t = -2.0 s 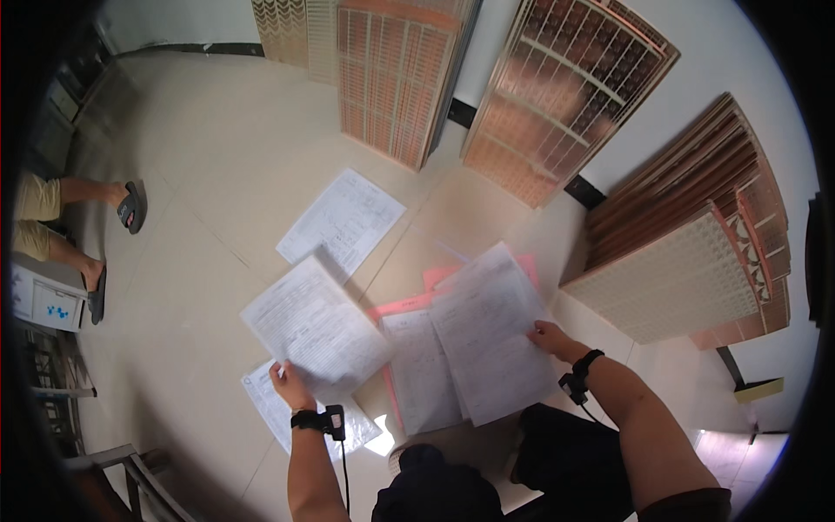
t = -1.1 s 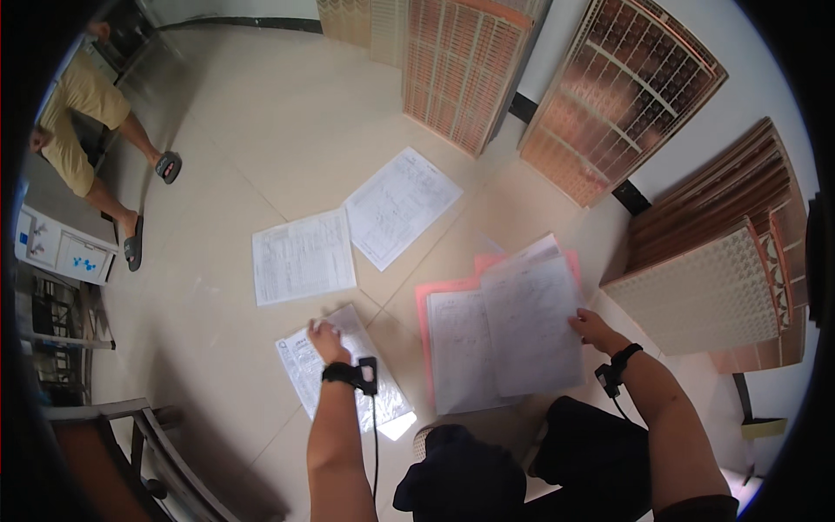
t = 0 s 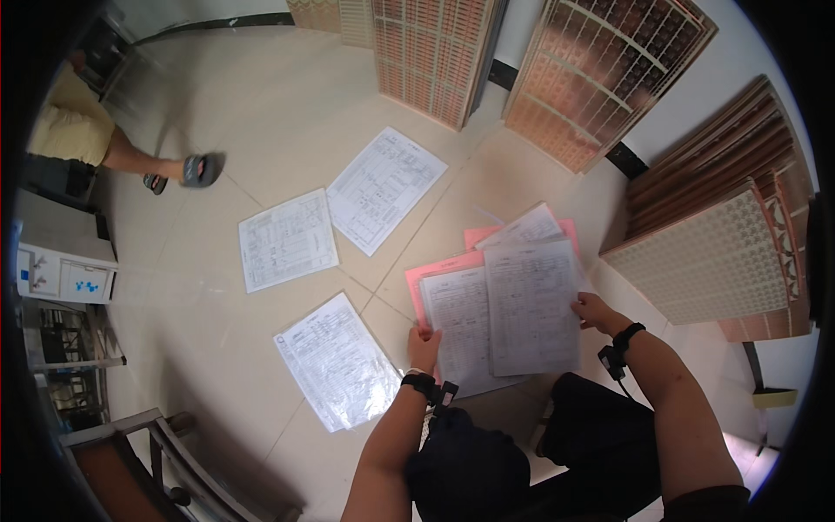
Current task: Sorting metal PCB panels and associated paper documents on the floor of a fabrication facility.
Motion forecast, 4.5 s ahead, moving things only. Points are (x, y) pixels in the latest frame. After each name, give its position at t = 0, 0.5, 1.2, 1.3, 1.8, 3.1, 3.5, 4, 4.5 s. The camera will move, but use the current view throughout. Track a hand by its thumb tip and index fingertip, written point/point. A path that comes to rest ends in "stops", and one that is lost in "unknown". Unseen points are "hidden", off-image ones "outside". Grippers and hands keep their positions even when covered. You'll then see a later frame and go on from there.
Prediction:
white sleeved form: (461, 331) (468, 327) (296, 233) stops
white sleeved form: hidden hidden (466, 331) (466, 331) (476, 329) (327, 372) stops
white sleeved form: (532, 307) (533, 307) (533, 304) (544, 303) (548, 309) (571, 295) (558, 289) (551, 297) (497, 381)
pink sleeved form: (416, 290) (416, 290) (416, 290) (416, 290) (416, 290) (453, 316) (423, 324) (423, 324) (392, 309)
left hand: (439, 331)/(430, 330) (440, 327)/(435, 329) (307, 298)/(298, 302) (362, 306)/(358, 302) (459, 336)/(455, 332) (439, 359)/(448, 343) (416, 367)/(425, 347) (413, 349)/(384, 331) (362, 339)/(361, 337)
right hand: (572, 305)/(572, 307) (574, 304)/(575, 307) (578, 300)/(578, 302) (587, 298)/(587, 300) (587, 303)/(589, 306) (609, 295)/(604, 287) (600, 282)/(593, 276) (594, 288)/(587, 283) (541, 356)/(540, 355)

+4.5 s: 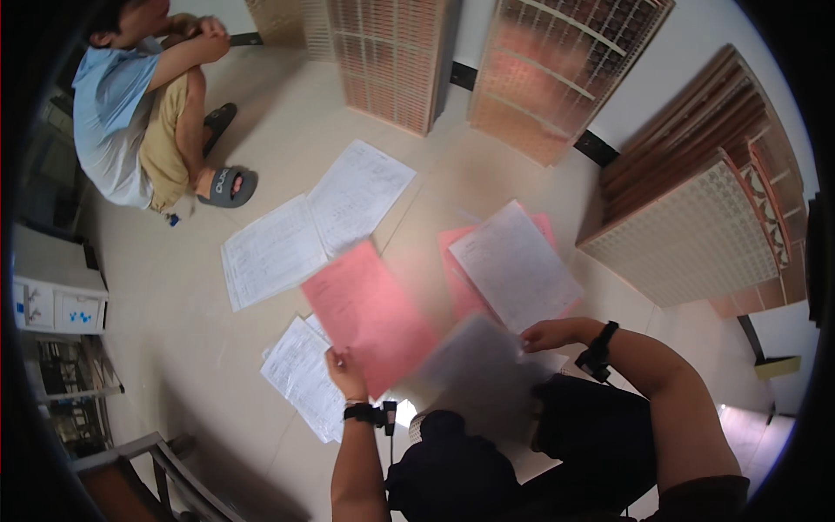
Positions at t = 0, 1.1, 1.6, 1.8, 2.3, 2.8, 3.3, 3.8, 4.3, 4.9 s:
pink sleeved form: (369, 316) (209, 399) (218, 443) (231, 449) (312, 367) (351, 343) (281, 378) (308, 382) (315, 374) (316, 373)
white sleeved form: (515, 266) (532, 252) (370, 333) (337, 362) (381, 397) stops
pink sleeved form: hidden (507, 291) (507, 291) (507, 291) (534, 268) (544, 274) (540, 263) (544, 266) (555, 264) (562, 262)
left hand: (348, 349)/(347, 347) (233, 439)/(233, 433) (244, 480)/(243, 472) (254, 485)/(255, 480) (290, 414)/(283, 407) (314, 384)/(306, 376) (275, 416)/(274, 412) (296, 415)/(293, 413) (296, 407)/(293, 405) (296, 407)/(293, 403)
right hand: (526, 350)/(526, 350) (573, 262)/(575, 259) (429, 308)/(425, 305) (373, 346)/(373, 337) (542, 280)/(558, 259) (564, 286)/(565, 282) (575, 275)/(574, 277) (571, 286)/(575, 277) (567, 290)/(571, 283) (568, 290)/(569, 286)

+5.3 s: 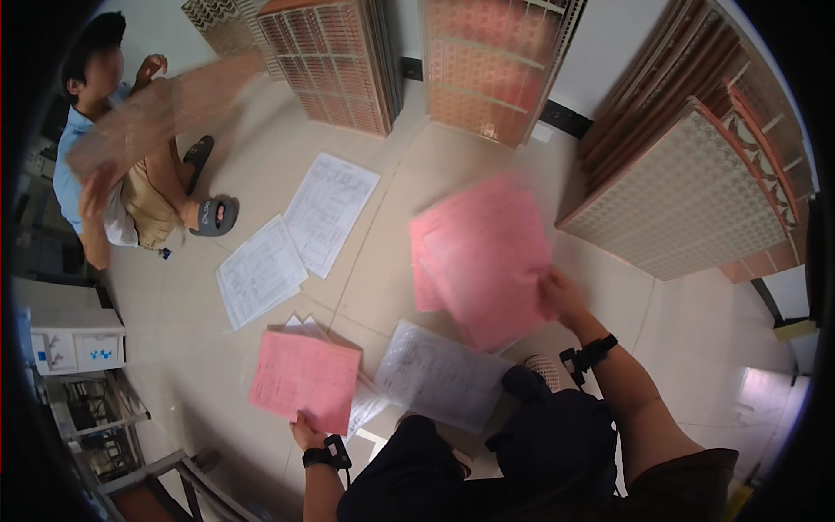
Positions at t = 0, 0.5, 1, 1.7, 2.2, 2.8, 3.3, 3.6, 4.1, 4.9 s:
pink sleeved form: (305, 380) (304, 381) (306, 377) (306, 348) (372, 398) (393, 362) (366, 349) (335, 321) hidden hidden
pink sleeved form: (489, 277) (433, 351) (443, 357) stops
pink sleeved form: (463, 209) (504, 258) (507, 257) (506, 237) (381, 314) (384, 343) (358, 335) (328, 310) (396, 333) (273, 331)
white sleeved form: (448, 269) (448, 269) (448, 269) (448, 269) (448, 269) (489, 267) (499, 260) (496, 269) (477, 342) (349, 327)
pink sleeved form: hidden hidden hidden hidden hidden hidden (507, 232) (507, 232) (507, 232) (488, 267)
left hand: (298, 410)/(297, 409) (297, 411)/(296, 410) (298, 409)/(296, 407) (306, 389)/(301, 386) (342, 368)/(338, 359) (360, 375)/(357, 365) (336, 370)/(334, 364) (312, 358)/(309, 348) (383, 367)/(388, 354) (333, 354)/(330, 342)
right hand: (544, 281)/(534, 276) (487, 330)/(483, 322) (541, 279)/(563, 256) (559, 248)/(554, 243) (446, 303)/(442, 306) (508, 300)/(519, 277) (565, 277)/(567, 268) (567, 287)/(556, 282) (457, 278)/(453, 276) (542, 297)/(555, 276)

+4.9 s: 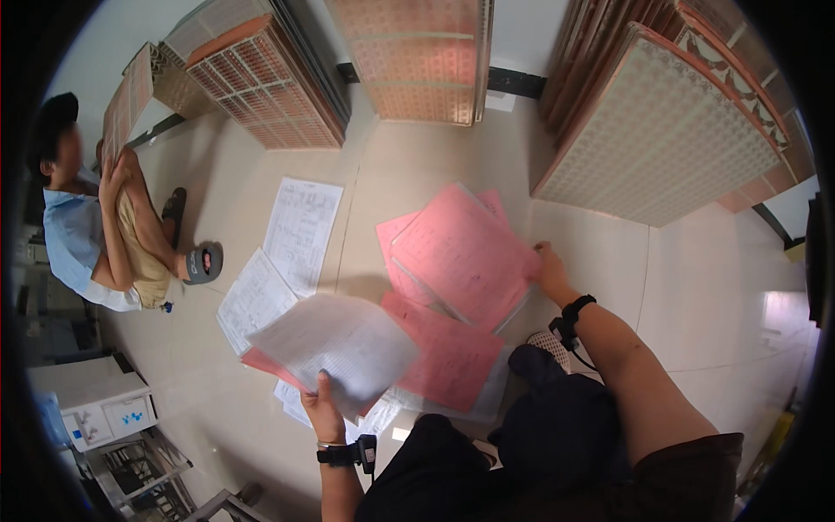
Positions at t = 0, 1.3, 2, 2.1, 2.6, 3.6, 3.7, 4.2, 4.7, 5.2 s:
pink sleeved form: (267, 365) (272, 364) (323, 415) (321, 417) (313, 424) (288, 393) (289, 390) (274, 398) stops
white sleeved form: (334, 347) (337, 363) (267, 411) (266, 416) (264, 425) (255, 401) (257, 396) (249, 403) stops
pink sleeved form: (466, 254) (460, 253) (451, 286) (452, 286) (434, 338) (448, 375) stops
stack of sleeved forms: hidden (445, 206) (445, 206) (445, 206) (445, 206) (445, 206) (445, 206) (479, 242) (463, 237) (433, 243)
left hand: (325, 375)/(322, 364) (326, 400)/(314, 388) (285, 441)/(289, 432) (285, 442)/(289, 432) (286, 445)/(289, 435) (270, 412)/(274, 415) (273, 414)/(276, 423) (351, 365)/(357, 349) (382, 288)/(385, 274) (385, 288)/(355, 248)
right hand: (529, 271)/(537, 247) (527, 196)/(520, 195) (470, 206)/(460, 208) (466, 206)/(456, 209) (385, 310)/(382, 309) (548, 256)/(541, 243) (547, 262)/(543, 244) (524, 269)/(553, 263) (512, 252)/(522, 245) (513, 226)/(501, 212)

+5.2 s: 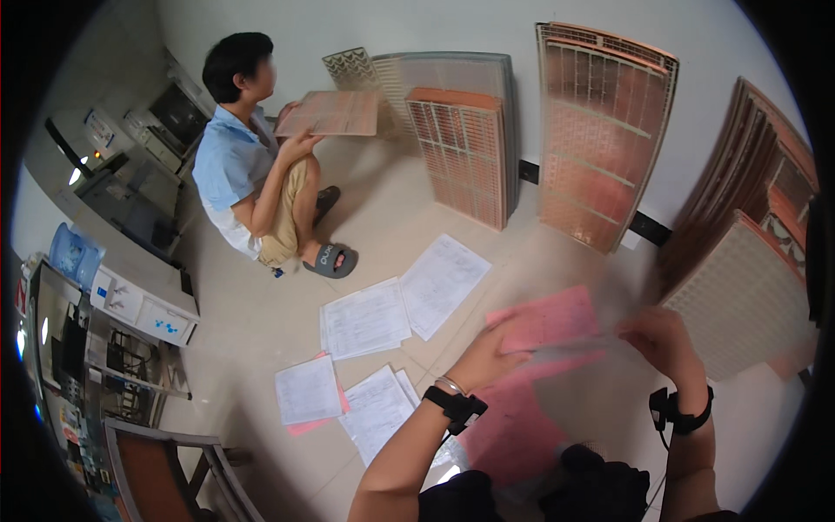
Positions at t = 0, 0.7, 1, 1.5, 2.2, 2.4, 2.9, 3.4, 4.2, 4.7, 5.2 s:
stack of sleeved forms: (561, 333) (542, 330) (542, 331) (564, 335) (444, 362) (381, 426) (301, 456) (409, 390) (465, 374) (321, 349) (318, 357)
white sleeved form: hidden hidden hidden hidden (366, 381) (326, 394) (308, 423) (308, 423) hidden hidden hidden
white sleeved form: hidden hidden hidden hidden hidden hidden hidden (372, 383) (356, 428) stops
white sleeved form: hidden hidden hidden hidden hidden hidden hidden hidden (461, 369) (543, 314) (517, 425)
pink sleeved form: hidden hidden hidden hidden hidden hidden hidden hidden (399, 382) (380, 386) (396, 389)
left hand: (527, 348)/(518, 311) (504, 343)/(510, 336) unknown
right hand: (631, 333)/(628, 321) (599, 339)/(620, 301) (596, 341)/(611, 311) (619, 319)/(617, 322) (459, 329)/(462, 327) (433, 341)/(436, 341) (415, 390)/(419, 379) (446, 365)/(444, 360) (518, 365)/(522, 366) (577, 314)/(574, 319) (547, 398)/(549, 389)

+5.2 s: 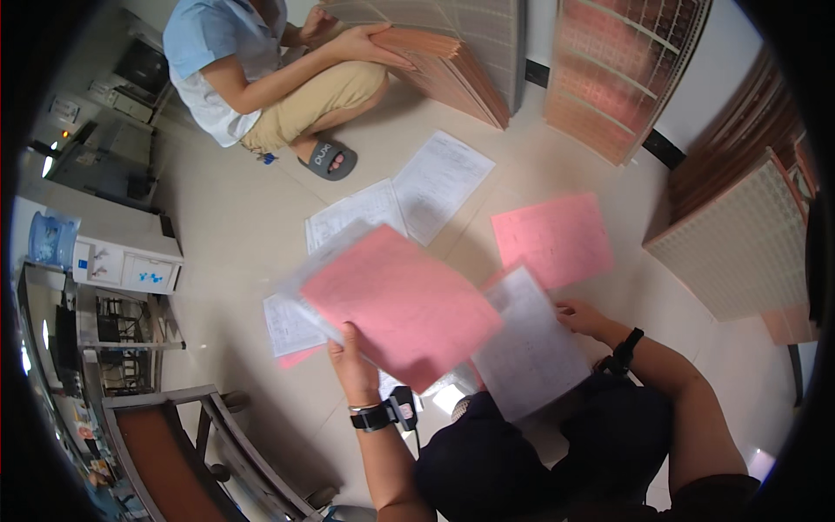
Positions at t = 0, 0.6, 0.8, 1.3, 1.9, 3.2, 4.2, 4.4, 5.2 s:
stack of sleeved forms: (307, 277) (396, 243) (393, 247) (392, 251) (396, 292) (459, 308) (496, 306) (502, 302) (508, 305)
white sleeved form: (528, 343) (533, 374) (533, 374) (533, 374) (533, 374) hidden hidden hidden hidden
pink sleeved form: (399, 305) (468, 295) (468, 295) (472, 294) (489, 288) (544, 360) stops
left hand: (350, 325)/(347, 311) (415, 314)/(415, 299) (417, 315)/(416, 300) (404, 314)/(416, 304) (397, 315)/(411, 305) (422, 313)/(431, 307) (472, 301)/(480, 300) (478, 300)/(485, 298) (494, 300)/(500, 294)
right hand: (559, 314)/(559, 304) (529, 292)/(520, 281) (530, 291)/(522, 284) (534, 290)/(526, 287) (551, 279)/(544, 281) (540, 309)/(527, 294) unknown

